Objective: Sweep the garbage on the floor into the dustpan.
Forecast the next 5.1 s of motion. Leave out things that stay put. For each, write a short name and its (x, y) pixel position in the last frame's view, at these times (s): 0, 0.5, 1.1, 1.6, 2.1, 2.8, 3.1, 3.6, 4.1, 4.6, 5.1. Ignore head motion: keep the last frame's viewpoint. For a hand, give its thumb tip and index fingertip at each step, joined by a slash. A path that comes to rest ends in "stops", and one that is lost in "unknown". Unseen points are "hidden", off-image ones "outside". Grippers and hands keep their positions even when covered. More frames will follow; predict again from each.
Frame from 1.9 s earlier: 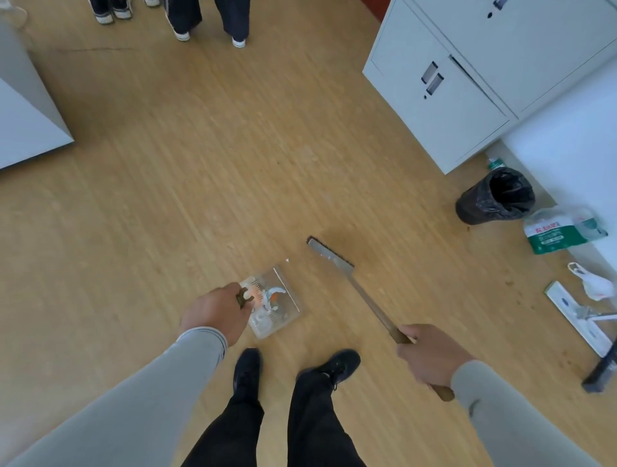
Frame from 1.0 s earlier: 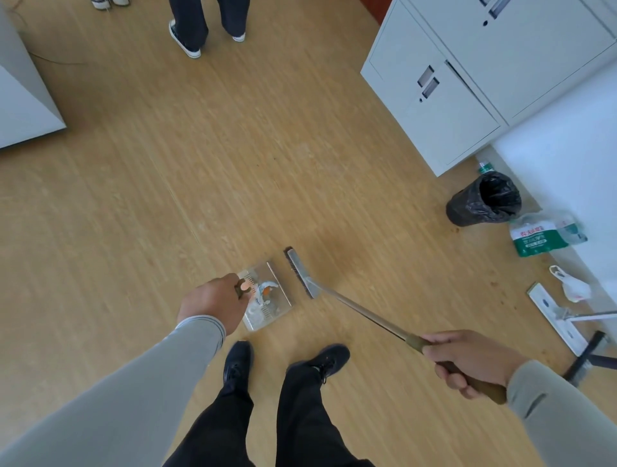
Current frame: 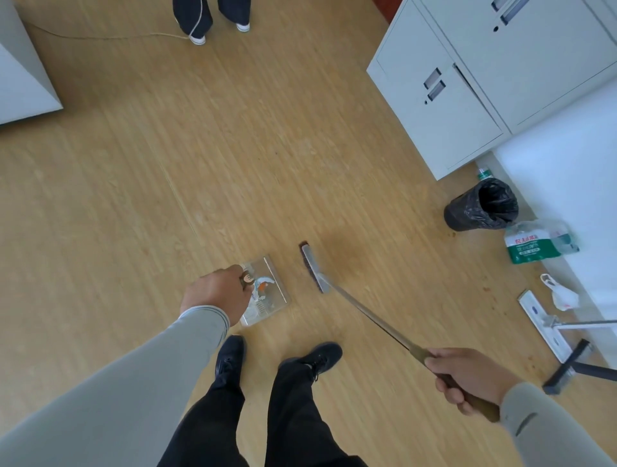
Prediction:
long-handled broom: (371, 316) (363, 317) (376, 306) (336, 296) (352, 297) (340, 306) (340, 311) (399, 306) (458, 397) outside outside
clear long-handled dustpan: (262, 291) (262, 290) (264, 289) (268, 289) (267, 291) (265, 293) (265, 295) (284, 295) (372, 315) (496, 395) outside
left hand: (247, 278)/(238, 282) (247, 277)/(238, 280) (247, 276)/(237, 278) (247, 277)/(237, 281) (248, 280)/(238, 284) (245, 282)/(233, 287) (239, 291)/(241, 287) (259, 257)/(249, 257) (362, 268)/(345, 272) (500, 334)/(484, 335) outside
right hand: (428, 368)/(421, 355) (406, 366)/(397, 362) (432, 362)/(424, 352) (349, 344)/(346, 334) (377, 354)/(377, 334) (384, 368)/(381, 345) (380, 371)/(374, 357) (421, 385)/(413, 401) outside outside outside

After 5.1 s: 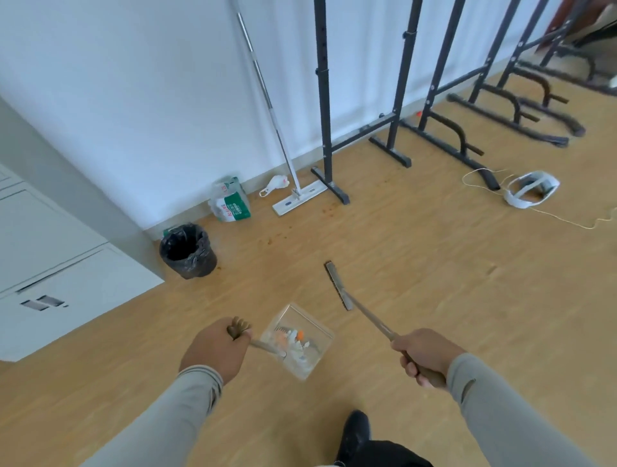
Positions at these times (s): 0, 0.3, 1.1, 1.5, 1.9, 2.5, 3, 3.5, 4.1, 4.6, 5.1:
long-handled broom: (366, 312) (412, 300) (390, 207) (418, 179) (480, 146) (473, 106) (454, 90) (448, 75) (415, 101) (434, 101) (394, 115)
clear long-handled dustpan: (296, 341) (336, 296) (337, 206) (367, 179) (422, 151) (430, 120) (419, 104) (431, 89) (418, 99) (418, 97) (413, 111)
left hand: (248, 327)/(239, 343) (291, 278)/(281, 291) (310, 189)/(303, 196) (340, 163)/(334, 170) (391, 135)/(386, 144) (404, 113)/(401, 120) (398, 102)/(397, 106) (417, 92)/(419, 94) (416, 104)/(416, 107) (417, 101)/(417, 105) (418, 119)/(418, 119)
right hand: (395, 347)/(395, 358) (433, 340)/(431, 349) (409, 236)/(409, 245) (436, 203)/(436, 210) (502, 163)/(502, 171) (500, 116)/(501, 121) (481, 92)/(480, 99) (479, 75)/(470, 81) (438, 104)/(426, 110) (473, 90)/(463, 96) (423, 115)/(411, 119)

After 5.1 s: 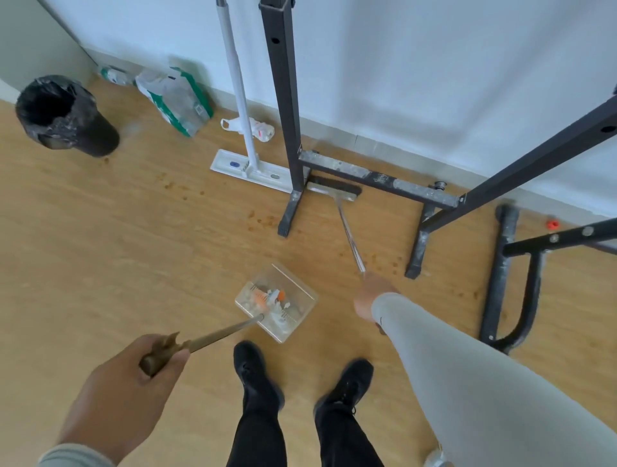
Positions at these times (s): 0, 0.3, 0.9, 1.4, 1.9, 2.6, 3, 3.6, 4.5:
long-handled broom: (348, 234) (354, 330) (229, 325) (240, 452) (271, 451) outside outside outside outside
clear long-handled dustpan: (275, 302) (232, 326) (87, 360) (34, 399) (69, 424) (29, 397) (93, 424) (181, 464) outside
left hand: (187, 354)/(179, 355) (104, 377)/(91, 383) outside outside outside outside (52, 384)/(39, 386) (154, 421)/(150, 406) outside
right hand: (373, 300)/(370, 274) (425, 461)/(401, 394) (279, 426)/(270, 378) outside outside outside outside outside outside

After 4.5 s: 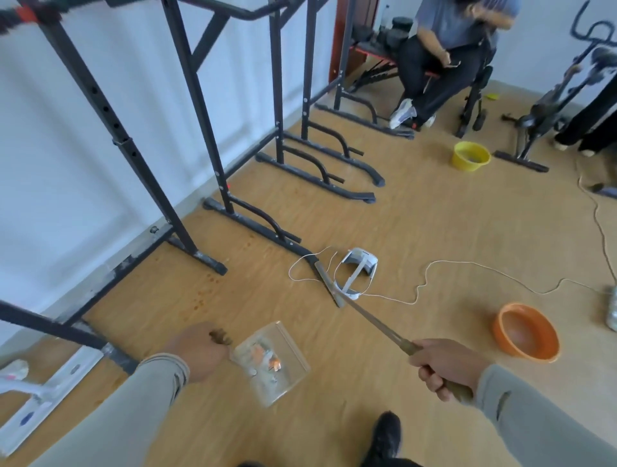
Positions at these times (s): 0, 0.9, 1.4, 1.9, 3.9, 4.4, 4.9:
long-handled broom: (371, 318) (463, 197) (403, 130) (356, 112) hidden (323, 116) (327, 128)
clear long-handled dustpan: (270, 362) (417, 218) (375, 142) (346, 124) (333, 127) (327, 129) (322, 130)
left hand: (225, 347)/(215, 329) (352, 190)/(348, 200) (344, 149)/(346, 149) (328, 127)/(328, 134) (338, 136)/(338, 136) (331, 137)/(332, 137) (328, 134)/(327, 135)
right hand: (416, 367)/(403, 358) (504, 226)/(493, 227) (440, 140)/(431, 142) (387, 115)/(380, 119) unknown

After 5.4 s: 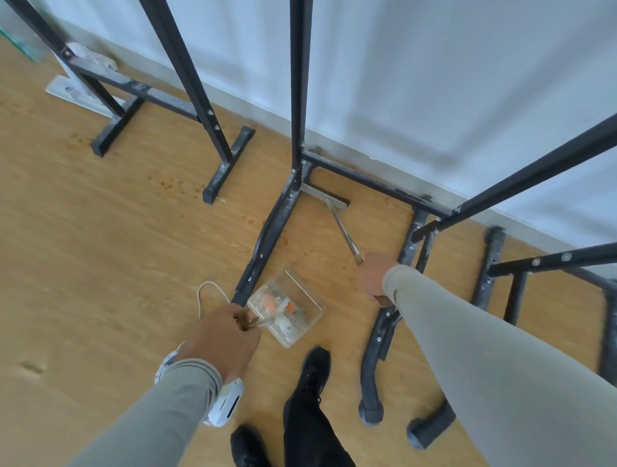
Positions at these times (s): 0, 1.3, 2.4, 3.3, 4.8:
long-handled broom: (343, 229) (378, 405) outside outside outside
clear long-handled dustpan: (284, 307) (299, 351) outside outside outside
left hand: (252, 326)/(254, 325) (256, 348)/(252, 352) outside outside outside
right hand: (367, 284)/(366, 289) outside unknown

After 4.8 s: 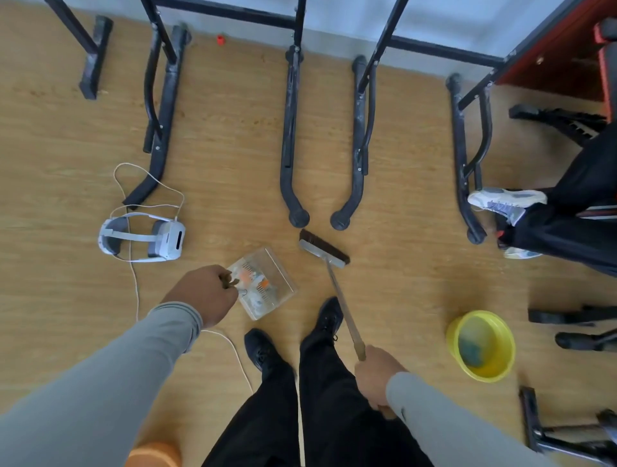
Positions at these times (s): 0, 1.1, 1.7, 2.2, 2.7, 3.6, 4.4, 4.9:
long-handled broom: (340, 299) (335, 316) (315, 317) (276, 262) outside outside outside hidden
clear long-handled dustpan: (261, 283) (251, 289) (246, 294) (188, 329) outside outside hidden hidden
left hand: (230, 287)/(231, 283) (230, 289)/(230, 279) (225, 297)/(226, 289) (84, 376)/(84, 377) outside unknown
right hand: (364, 385)/(358, 382) (406, 366)/(393, 364) (389, 358)/(375, 356) (396, 305)/(378, 297) (193, 307)/(216, 322) outside outside outside

